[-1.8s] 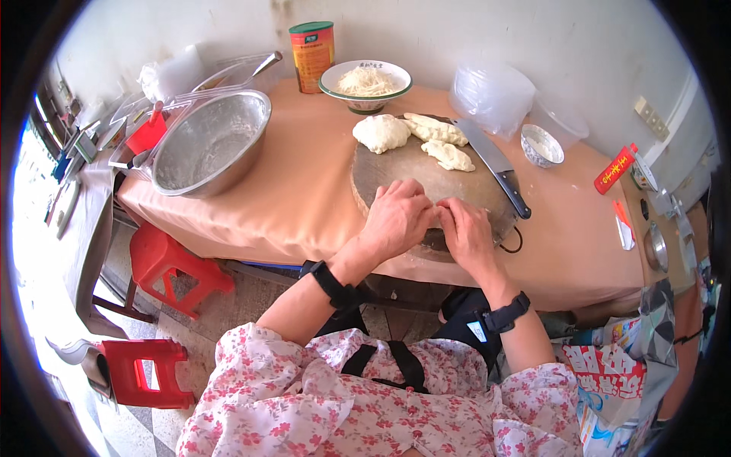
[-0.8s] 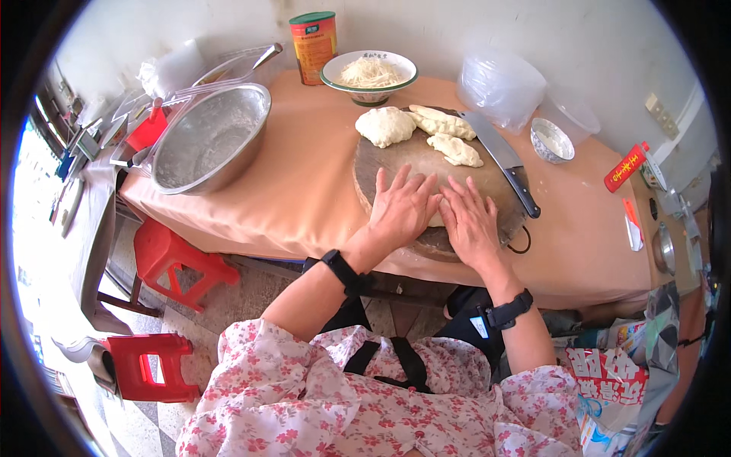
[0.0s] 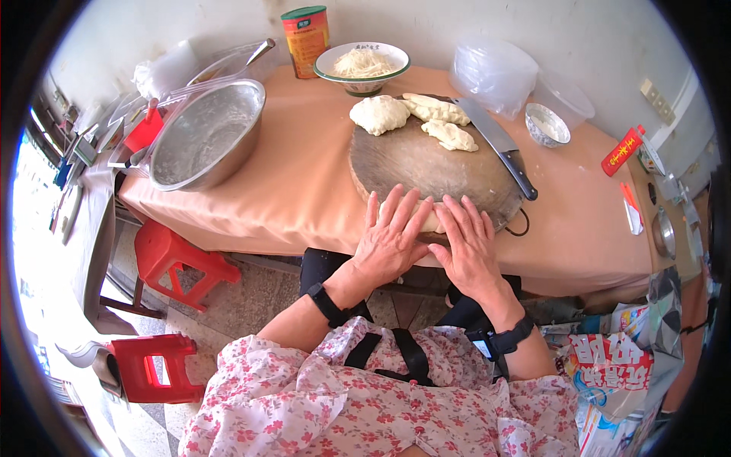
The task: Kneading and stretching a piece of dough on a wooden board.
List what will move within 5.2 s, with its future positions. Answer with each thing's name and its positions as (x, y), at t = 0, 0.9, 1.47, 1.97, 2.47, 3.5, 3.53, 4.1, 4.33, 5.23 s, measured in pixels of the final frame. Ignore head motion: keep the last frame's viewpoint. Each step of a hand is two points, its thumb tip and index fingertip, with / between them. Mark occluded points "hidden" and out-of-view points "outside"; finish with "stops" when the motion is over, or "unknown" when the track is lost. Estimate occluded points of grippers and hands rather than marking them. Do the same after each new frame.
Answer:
log-shaped piece of dough: (431, 218) (429, 192) (432, 203) (433, 191) (434, 208) (434, 207) (434, 206) (434, 207) (434, 196) (436, 201)
left hand: (428, 248)/(429, 200) (432, 217)/(427, 164) (434, 236)/(423, 174) (434, 219)/(426, 166) (419, 255)/(426, 202) (428, 245)/(431, 188) (427, 244)/(431, 188) (416, 214)/(419, 184) (439, 234)/(442, 183) (435, 255)/(440, 188)
right hand: (434, 247)/(441, 206) (439, 202)/(448, 170) (438, 223)/(446, 181) (438, 209)/(451, 171) (441, 237)/(454, 190) (443, 231)/(451, 191) (442, 231)/(451, 192) (456, 219)/(458, 191) (446, 220)/(450, 180) (432, 233)/(449, 188)

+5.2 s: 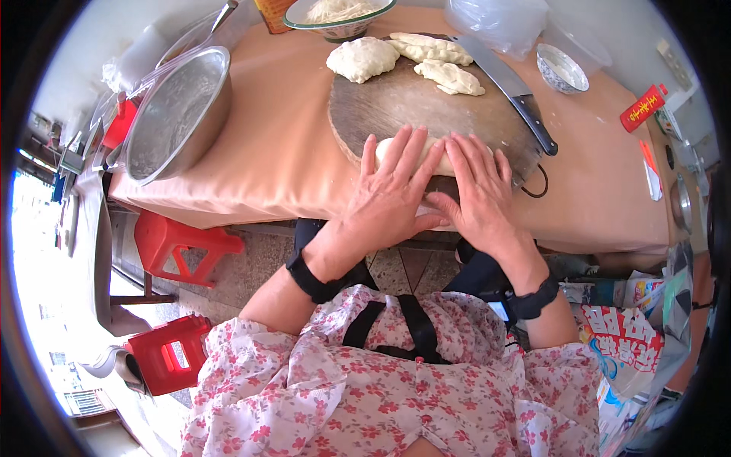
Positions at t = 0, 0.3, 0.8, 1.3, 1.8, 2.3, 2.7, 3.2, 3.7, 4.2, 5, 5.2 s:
log-shaped piece of dough: (436, 157) (437, 129) (435, 163) (433, 155) (435, 137) (434, 153) (433, 145) (430, 146) (426, 148) (427, 157) (430, 150) (429, 167)
left hand: (438, 219)/(440, 141) (442, 178)/(434, 106) (433, 201)/(434, 141) (414, 179)/(424, 141) (439, 184)/(436, 116) (434, 204)/(434, 131) (440, 193)/(432, 119) (437, 188)/(428, 114) (438, 189)/(419, 121) (430, 202)/(423, 131) (432, 182)/(422, 122) (426, 206)/(423, 141)
right hand: (433, 194)/(450, 140) (431, 148)/(445, 106) (431, 187)/(444, 140) (455, 173)/(457, 141) (434, 166)/(448, 118) (435, 187)/(449, 132) (433, 166)/(444, 121) (439, 158)/(439, 124) (437, 168)/(441, 128) (442, 184)/(448, 137) (445, 167)/(453, 130) (446, 195)/(453, 148)

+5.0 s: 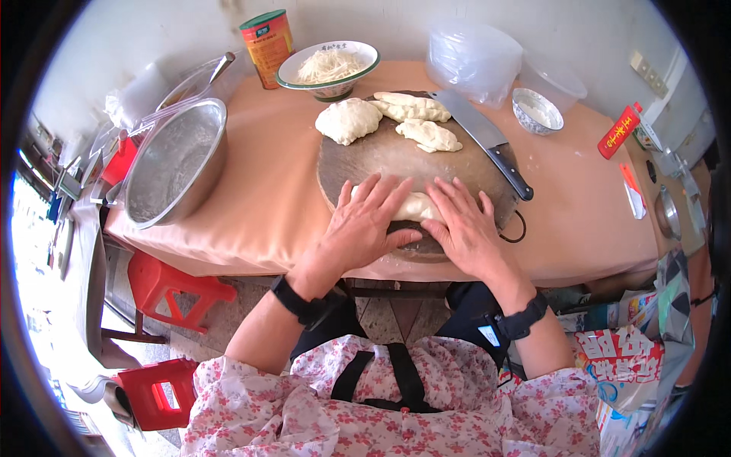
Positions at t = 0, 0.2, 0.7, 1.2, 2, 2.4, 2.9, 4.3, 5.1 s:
log-shaped piece of dough: (412, 207) (412, 223) (414, 204) (408, 225) (412, 203) (412, 216) (413, 196) (407, 209) (403, 214)
left hand: (415, 237)/(404, 180) (410, 260)/(405, 199) (408, 201)/(404, 175) (394, 240)/(409, 207) (422, 232)/(413, 170) (412, 264)/(408, 197) (424, 218)/(410, 165) (411, 277)/(410, 205) (407, 288)/(412, 218)
right hand: (427, 222)/(434, 186) (428, 248)/(433, 204) (428, 207)/(433, 175) (433, 246)/(424, 212) (421, 218)/(432, 177) (421, 244)/(431, 197) (422, 209)/(434, 168) (422, 258)/(434, 202) (419, 270)/(429, 213)

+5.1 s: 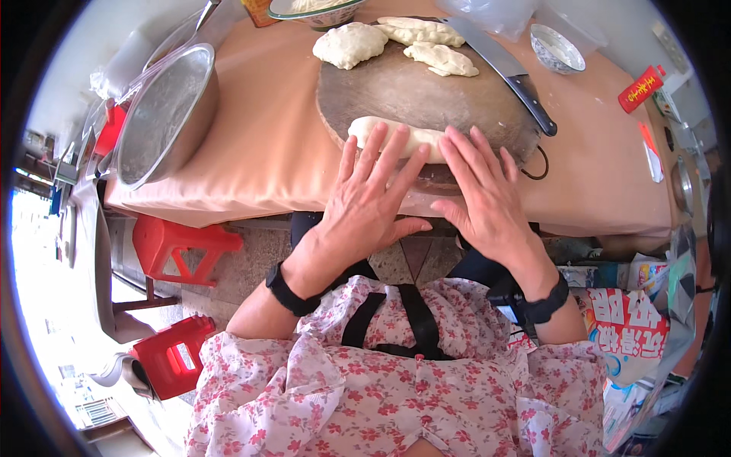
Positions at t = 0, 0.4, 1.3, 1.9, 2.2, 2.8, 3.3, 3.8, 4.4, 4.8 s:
log-shaped piece of dough: (416, 142) (413, 140) (411, 141) (414, 146) (414, 136) (420, 147) (421, 113) (424, 131) (430, 111) (425, 142)
left hand: (421, 224)/(426, 145) (411, 200)/(407, 119) (416, 206)/(402, 123) (412, 209)/(399, 128) (414, 191)/(396, 108) (409, 204)/(384, 126) (412, 128)/(377, 78) (426, 182)/(419, 110) (447, 149)/(431, 84) (425, 197)/(425, 123)
right hand: (434, 204)/(446, 141) (412, 196)/(425, 131) (415, 201)/(429, 131) (428, 206)/(441, 139) (430, 188)/(445, 123) (443, 196)/(464, 134) (449, 135)/(469, 96) (413, 164)/(436, 109) (423, 119)/(441, 81) (417, 191)/(437, 129)

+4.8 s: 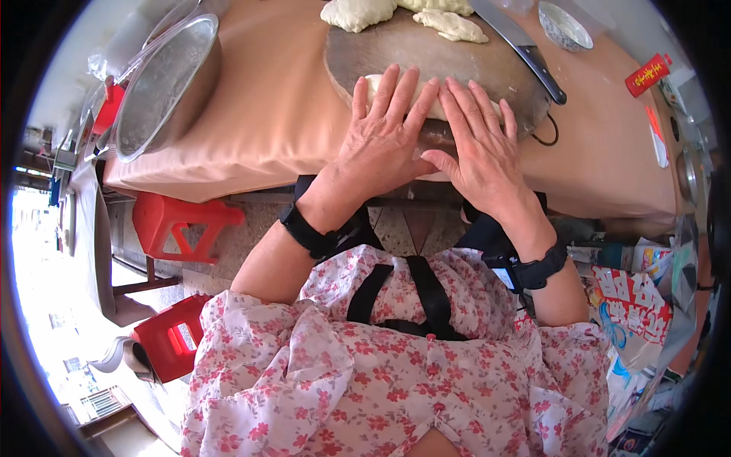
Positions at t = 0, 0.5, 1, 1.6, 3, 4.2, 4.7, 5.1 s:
log-shaped piece of dough: (434, 103) (436, 74) (436, 103) (433, 114) (438, 74) (439, 107) (447, 97) (444, 90)
left hand: (433, 160)/(434, 84) (453, 112)/(434, 50) (444, 146)/(434, 77) (431, 143)/(429, 84) (453, 112)/(423, 47) (438, 154)/(428, 91) (462, 85)/(439, 53) (460, 63)/(438, 39)
right hand: (426, 152)/(446, 89) (433, 81)/(448, 49) (436, 130)/(448, 84) (437, 143)/(450, 94) (446, 81)/(456, 51) (448, 141)/(459, 95) (453, 85)/(455, 57) (452, 63)/(449, 46)

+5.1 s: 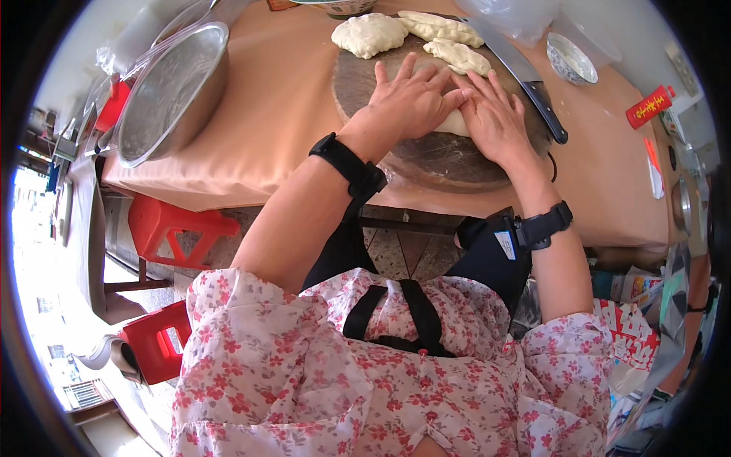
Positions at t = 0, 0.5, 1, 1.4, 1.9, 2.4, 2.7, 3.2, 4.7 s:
log-shaped piece of dough: (449, 121) (454, 132) (453, 136) (448, 125) (445, 113) (448, 120) (448, 127) (447, 141) (442, 123)
left hand: (468, 97)/(447, 70) (460, 132)/(455, 92) (450, 152)/(454, 111) (456, 113)/(451, 88) (454, 89)/(448, 58) (451, 103)/(444, 80) (446, 123)/(446, 94) (439, 161)/(448, 124) (457, 90)/(439, 60)
right hand: (459, 95)/(457, 77) (464, 125)/(462, 98) (462, 153)/(463, 122) (458, 116)/(460, 88) (457, 95)/(456, 65) (456, 105)/(462, 86) (459, 127)/(462, 103) (468, 154)/(467, 124) (449, 100)/(453, 70)

